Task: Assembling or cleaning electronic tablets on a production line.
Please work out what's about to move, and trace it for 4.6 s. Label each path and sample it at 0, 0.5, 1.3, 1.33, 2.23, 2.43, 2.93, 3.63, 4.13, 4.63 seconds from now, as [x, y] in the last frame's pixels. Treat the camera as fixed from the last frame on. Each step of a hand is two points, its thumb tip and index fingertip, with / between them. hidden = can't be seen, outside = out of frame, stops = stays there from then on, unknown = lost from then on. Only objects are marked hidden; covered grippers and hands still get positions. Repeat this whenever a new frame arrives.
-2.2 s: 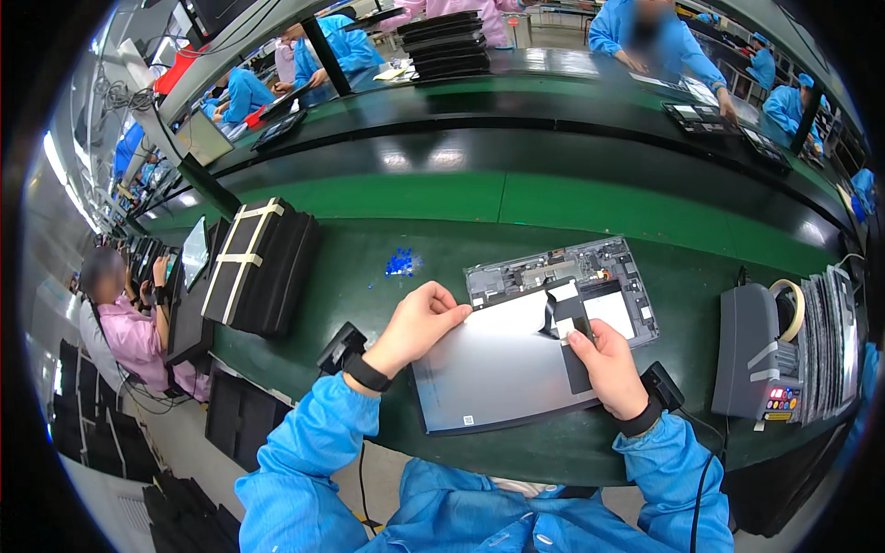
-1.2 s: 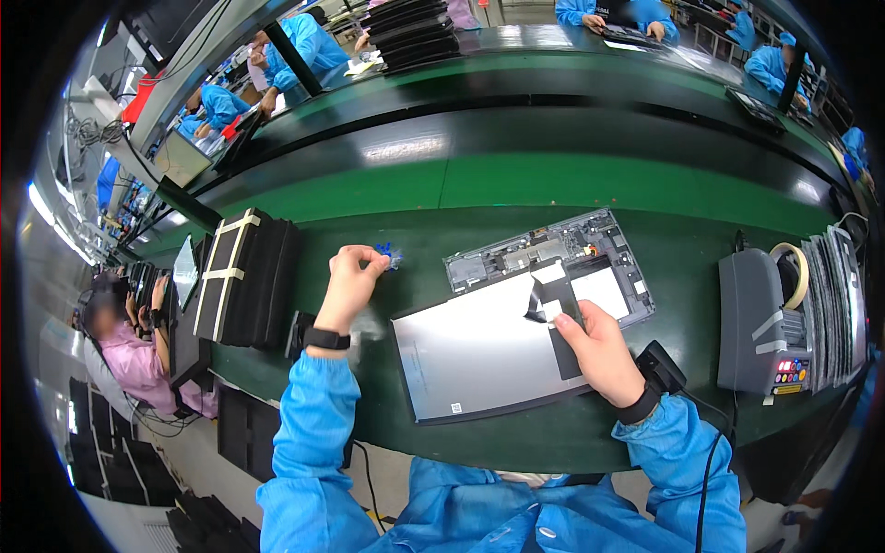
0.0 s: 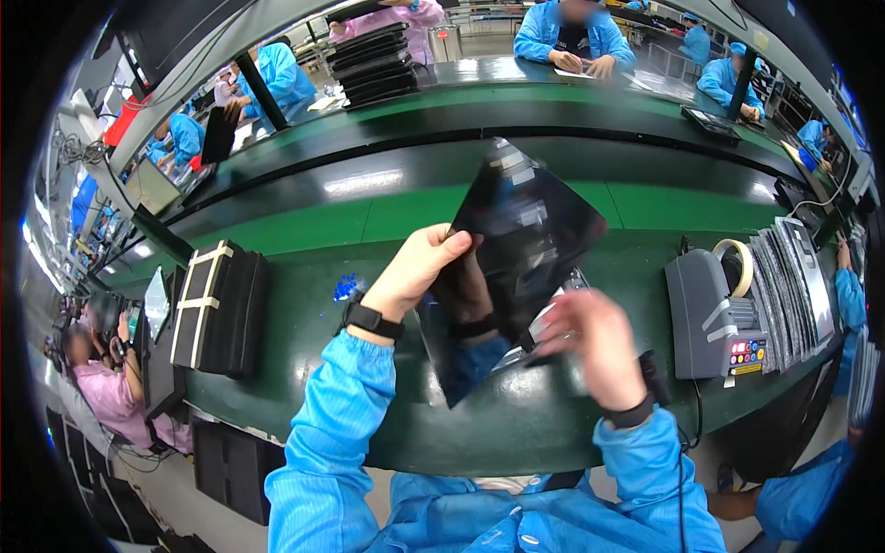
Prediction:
tablet screen panel: [505, 270] [502, 308] [495, 307] [495, 305] [503, 285] [504, 281] [510, 279] [509, 279] [490, 281] [512, 273]
left hand: [462, 232]/[462, 250] [411, 240]/[409, 247] [424, 307]/[415, 319] [423, 308]/[412, 320] [418, 279]/[379, 252] [402, 280]/[378, 261] [402, 276]/[385, 255] [401, 275]/[384, 253] [391, 278]/[373, 258] [406, 272]/[390, 249]
right hand: [573, 300]/[546, 310] [572, 262]/[577, 267] [566, 260]/[583, 259] [568, 258]/[584, 257] [595, 259]/[606, 254] [644, 349]/[655, 338] [733, 387]/[720, 388] [726, 382]/[719, 380] [724, 390]/[716, 386] [738, 380]/[724, 376]

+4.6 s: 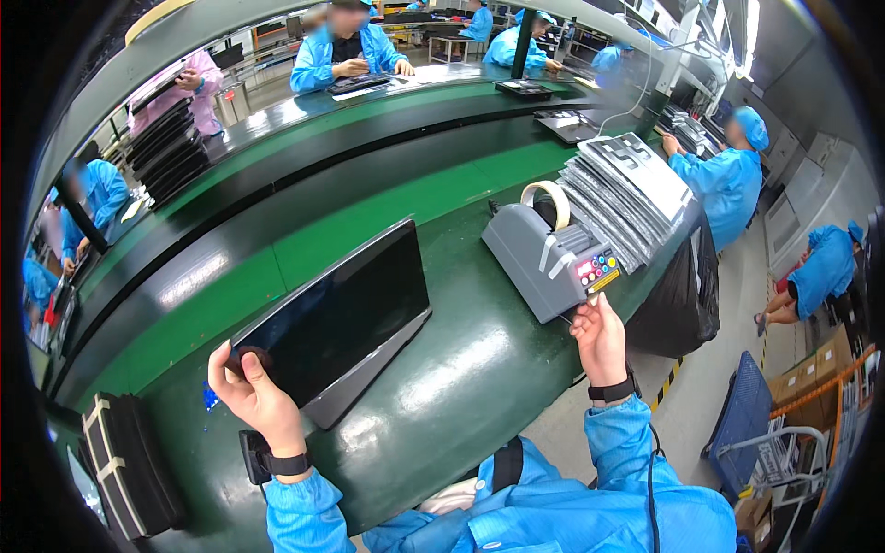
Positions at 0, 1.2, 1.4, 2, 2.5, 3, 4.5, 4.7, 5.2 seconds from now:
tablet screen panel: [336, 315] [316, 354] [319, 352] [320, 332] [362, 331] [362, 415] [375, 422] [369, 434] [372, 427]
small piece of masking tape: [595, 299] [248, 336] [249, 333] [260, 329] [282, 388] [373, 503] [381, 504] [374, 516] [382, 513]
small piece of masking tape: hidden hidden hidden hidden hidden hidden [626, 299] [432, 353] [406, 330]
left hand: [246, 358]/[223, 343] [267, 350]/[244, 338] [266, 350]/[243, 339] [256, 351]/[235, 341] [282, 412]/[232, 399] [291, 407]/[290, 395] [291, 415]/[295, 407] [296, 423]/[298, 415] [302, 419]/[303, 403]
right hand: [605, 297]/[589, 301] [271, 338]/[258, 327] [272, 339]/[256, 330] [355, 363]/[353, 354] [428, 320]/[414, 304] [396, 351]/[399, 355] [620, 303]/[613, 306] [432, 354]/[449, 349] [411, 325]/[417, 331]

